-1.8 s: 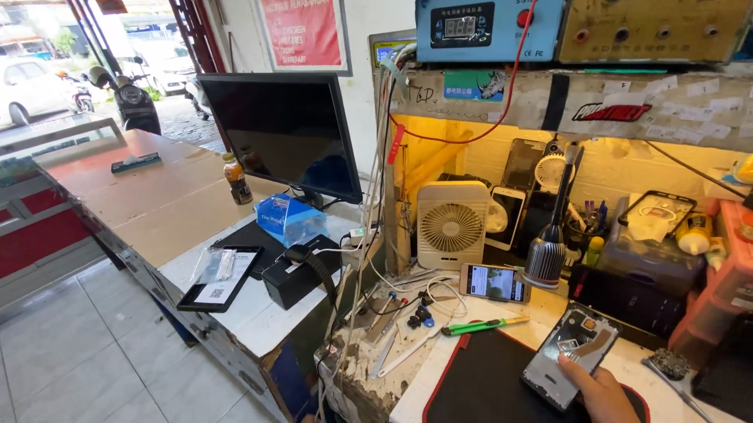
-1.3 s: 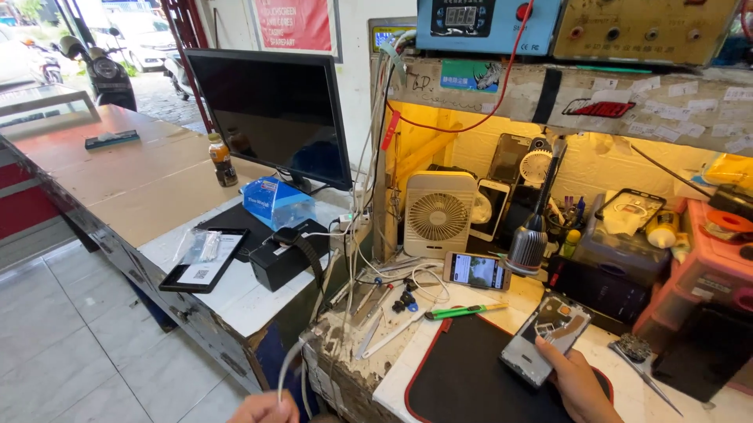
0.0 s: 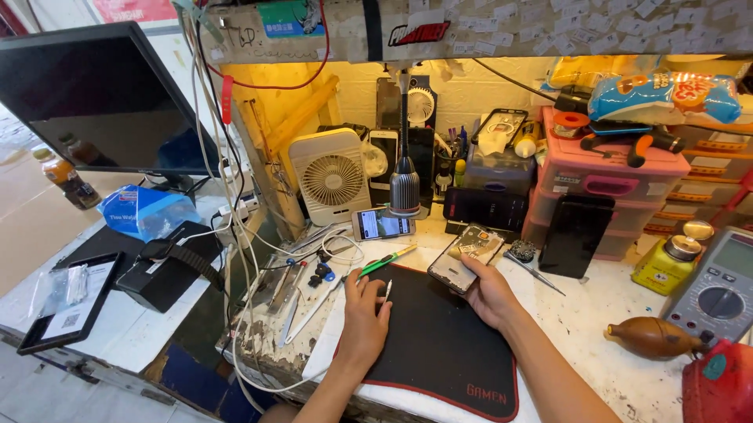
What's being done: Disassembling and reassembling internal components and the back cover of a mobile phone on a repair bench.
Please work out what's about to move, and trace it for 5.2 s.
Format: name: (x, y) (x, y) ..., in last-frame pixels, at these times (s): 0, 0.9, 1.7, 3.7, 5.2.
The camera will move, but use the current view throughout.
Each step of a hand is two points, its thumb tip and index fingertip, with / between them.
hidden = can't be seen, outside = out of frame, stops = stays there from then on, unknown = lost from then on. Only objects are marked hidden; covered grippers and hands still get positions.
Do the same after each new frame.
smartphone with back cover removed: (466, 258) (484, 253) (484, 255) (491, 252) (472, 253)
white charging cable: (308, 378) (341, 282) (309, 292) (303, 303) (401, 279)
left hand: (387, 304)/(388, 291) (426, 267)/(441, 265) (435, 279)/(445, 292) (438, 262)/(444, 272) (438, 270)/(441, 282)
right hand: (463, 255)/(451, 252) (479, 251)/(467, 251) (473, 261)/(462, 254) (478, 251)/(473, 255) (464, 257)/(457, 256)

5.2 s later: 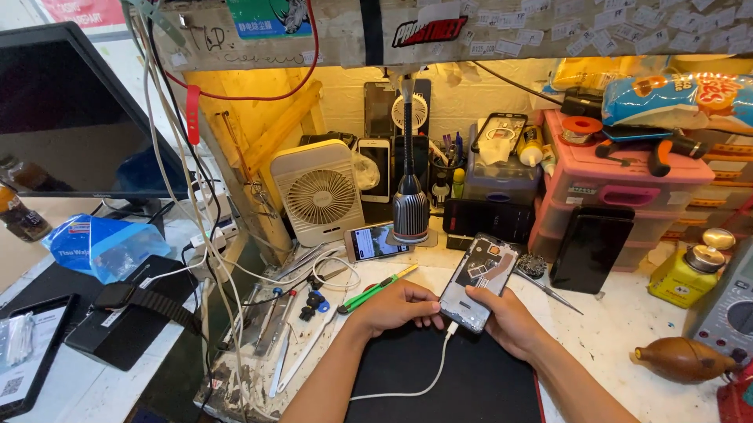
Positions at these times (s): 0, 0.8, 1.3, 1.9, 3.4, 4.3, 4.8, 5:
smartphone with back cover removed: (478, 283) (464, 298) (461, 302) (455, 298) (428, 297) stops
white charging cable: (424, 391) (407, 409) stops
left hand: (441, 306)/(445, 320) (439, 302)/(441, 307) (437, 301)/(439, 307) (434, 293)/(436, 292) (419, 270)/(425, 274) stops
right hand: (469, 287)/(459, 285) (456, 307)/(453, 299) (452, 310)/(449, 302) (449, 306)/(444, 305) (450, 307)/(446, 325) (444, 310)/(447, 326) (443, 312)/(443, 328) (443, 312)/(440, 327)

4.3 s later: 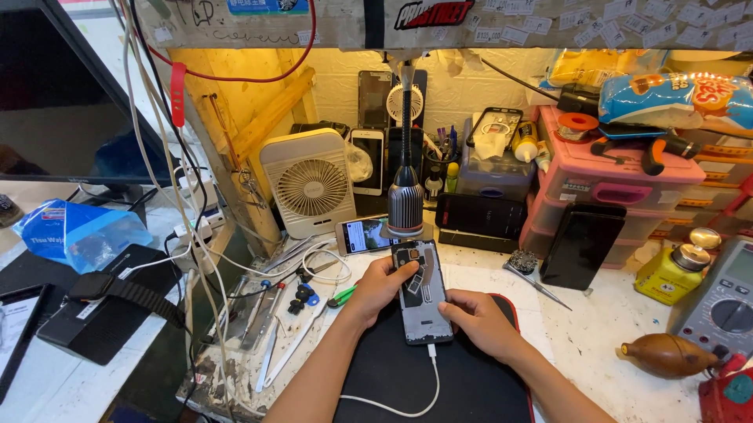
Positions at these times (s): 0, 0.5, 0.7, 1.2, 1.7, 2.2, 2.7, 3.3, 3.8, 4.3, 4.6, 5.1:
smartphone with back cover removed: (422, 293) (420, 293) (422, 292) (422, 294) (423, 293) (423, 293) (423, 293) (422, 292) (422, 293) (433, 280) (428, 281) (423, 285)
left hand: (417, 263)/(421, 264) (416, 263)/(420, 265) (416, 263)/(420, 265) (416, 262)/(421, 268) (417, 263)/(423, 266) (415, 264)/(421, 268) (420, 273)/(423, 265) (417, 265)/(423, 267) (417, 264)/(421, 268) (430, 273)/(429, 267) (432, 276)/(426, 255) (436, 279)/(430, 257)
right hand: (439, 304)/(442, 321) (438, 306)/(438, 322) (438, 306)/(435, 321) (439, 302)/(434, 320) (442, 296)/(444, 323) (440, 300)/(442, 323) (441, 300)/(443, 323) (440, 302)/(436, 322) (439, 302)/(437, 323) (450, 285)/(434, 297) (438, 300)/(430, 271) (438, 304)/(431, 268)

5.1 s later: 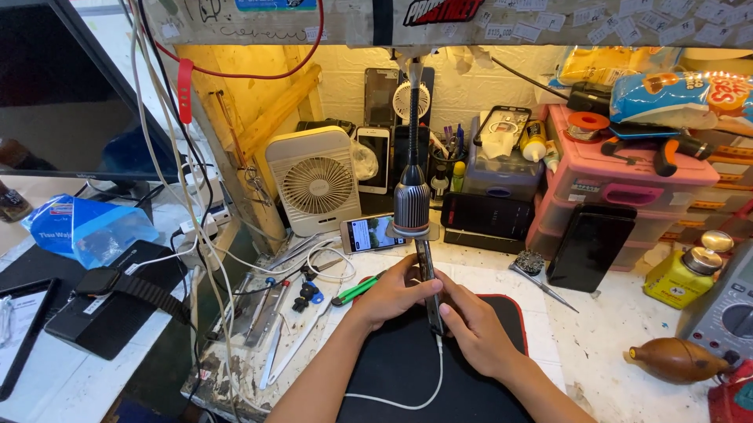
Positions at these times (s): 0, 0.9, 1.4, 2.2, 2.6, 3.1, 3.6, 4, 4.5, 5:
smartphone with back cover removed: (429, 288) (430, 286) (430, 286) (432, 286) (432, 288) (432, 287) (439, 282) (442, 279) (438, 292) (451, 319)
left hand: (442, 282)/(436, 259) (441, 279)/(437, 264) (442, 281)/(436, 260) (442, 284)/(437, 260) (443, 284)/(439, 262) (444, 284)/(440, 262) (428, 275)/(433, 257) (423, 270)/(421, 246) (426, 266)/(432, 261) (445, 290)/(448, 289)
right hand: (444, 306)/(437, 270) (448, 304)/(439, 276) (446, 306)/(436, 278) (446, 307)/(438, 273) (446, 306)/(438, 273) (447, 306)/(439, 272) (456, 292)/(441, 270) (463, 287)/(440, 283) (458, 289)/(440, 300) (454, 282)/(457, 307)

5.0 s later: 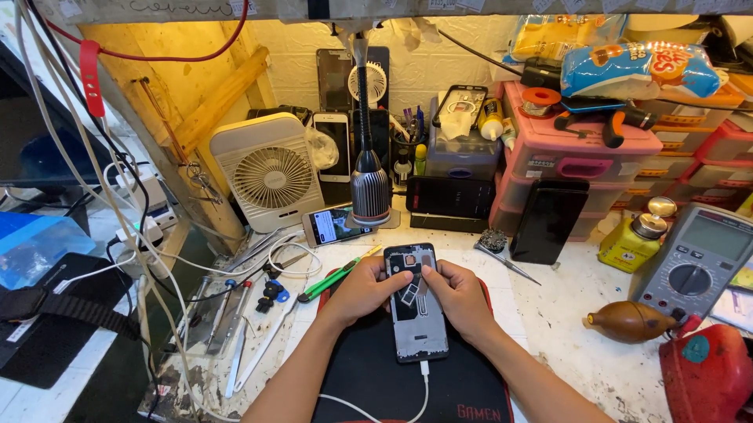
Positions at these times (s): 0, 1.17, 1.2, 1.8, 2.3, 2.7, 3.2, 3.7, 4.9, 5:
left hand: (410, 274)/(413, 273) (409, 281)/(412, 286) (409, 281)/(411, 287) (409, 279)/(405, 283) (406, 274)/(407, 272) (398, 282)/(406, 280) (390, 280)/(405, 276) stops
right hand: (417, 266)/(421, 291) (413, 273)/(420, 300) (412, 273)/(420, 301) (420, 276)/(421, 291) (435, 270)/(426, 288) (427, 287)/(416, 282) (427, 286)/(411, 277) (428, 286)/(414, 269) stops

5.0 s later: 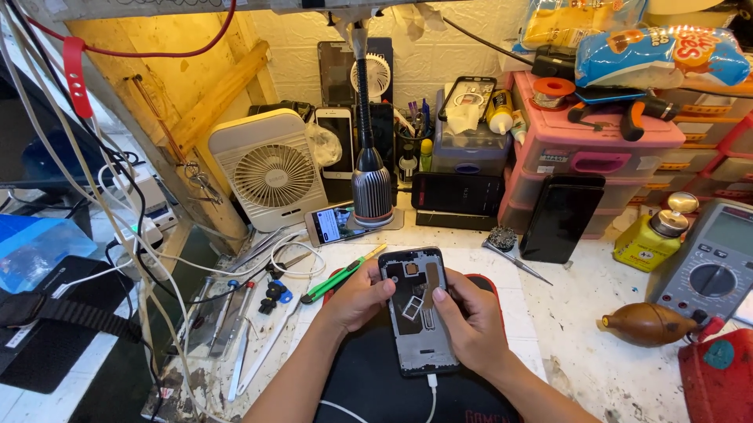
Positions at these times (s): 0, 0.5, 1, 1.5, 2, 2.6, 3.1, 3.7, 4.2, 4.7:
smartphone with back cover removed: (419, 311) (420, 309) (435, 286) (433, 285) (432, 281) (433, 281) (419, 273) (424, 276) stops
left hand: (393, 286)/(409, 268) (395, 285)/(412, 275) (416, 284)/(427, 285) (415, 285)/(422, 292) (412, 283)/(416, 294) (412, 282)/(417, 294) (401, 260)/(413, 268) (406, 266)/(417, 274) stops
right hand: (437, 291)/(422, 272) (441, 286)/(425, 268) (457, 267)/(445, 250) (453, 268)/(440, 252) (452, 269)/(440, 249) (451, 270)/(440, 248) (455, 263)/(434, 245) (456, 265)/(435, 254) (458, 265)/(434, 261) (459, 264)/(438, 265)

